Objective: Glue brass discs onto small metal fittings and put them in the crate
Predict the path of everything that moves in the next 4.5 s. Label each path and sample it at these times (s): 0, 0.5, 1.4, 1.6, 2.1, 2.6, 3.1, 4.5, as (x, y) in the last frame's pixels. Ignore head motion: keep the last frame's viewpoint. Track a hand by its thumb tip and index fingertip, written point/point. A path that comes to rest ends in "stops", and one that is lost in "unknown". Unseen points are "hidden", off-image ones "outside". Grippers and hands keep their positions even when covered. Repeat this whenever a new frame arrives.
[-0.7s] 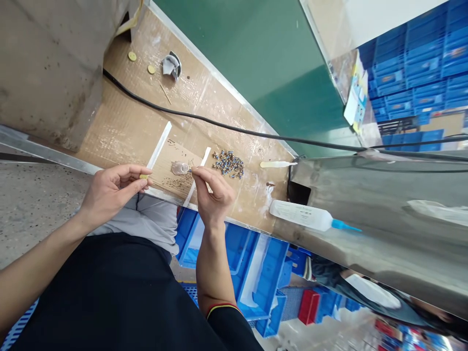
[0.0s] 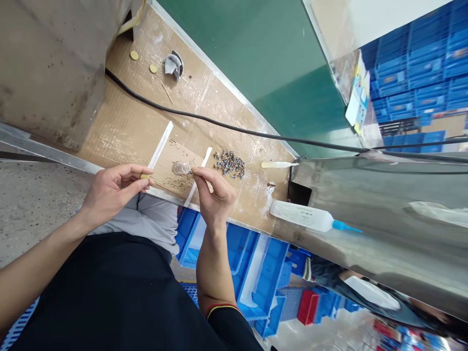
small metal fitting: (190, 172) (191, 172) (182, 193) (173, 198) (198, 193) (203, 188) (204, 192) (176, 205)
brass disc: (146, 176) (146, 177) (162, 191) (165, 193) (162, 201) (163, 199) (165, 198) (169, 205)
left hand: (154, 180)/(153, 173) (153, 180)/(152, 172) (169, 195)/(170, 182) (171, 197)/(174, 186) (165, 201)/(164, 200) (168, 198)/(170, 199) (176, 204)/(177, 191) (169, 209)/(181, 195)
right hand: (197, 175)/(191, 172) (198, 174)/(192, 171) (188, 195)/(186, 193) (178, 200)/(177, 197) (200, 195)/(202, 189) (201, 190)/(203, 185) (203, 194)/(204, 188) (179, 207)/(184, 207)

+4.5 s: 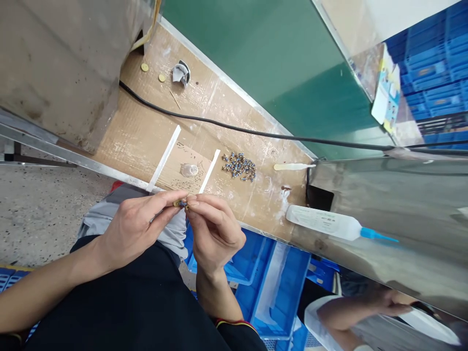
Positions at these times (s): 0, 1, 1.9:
small metal fitting: (184, 204) (179, 205) (193, 218)
left hand: (177, 208)/(189, 194) (173, 208)/(189, 195) (184, 211)/(197, 209)
right hand: (187, 206)/(191, 204) (181, 212)/(186, 209) (194, 211)/(201, 212)

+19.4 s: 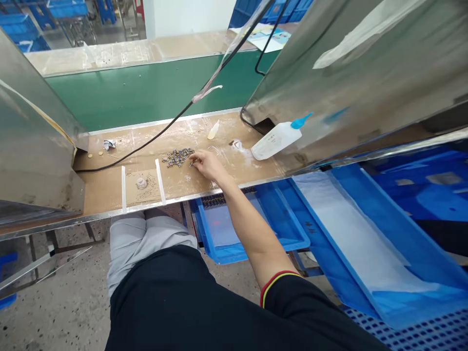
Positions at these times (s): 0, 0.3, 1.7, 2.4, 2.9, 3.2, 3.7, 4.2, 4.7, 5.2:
right hand: (196, 162)/(188, 161) (192, 167)/(193, 168) (150, 179)/(146, 181) (148, 182)/(140, 182) (148, 182)/(140, 182) (147, 182)/(142, 183) (147, 179)/(143, 180) (147, 178)/(142, 179) (145, 177)/(140, 178) (145, 178)/(138, 176)

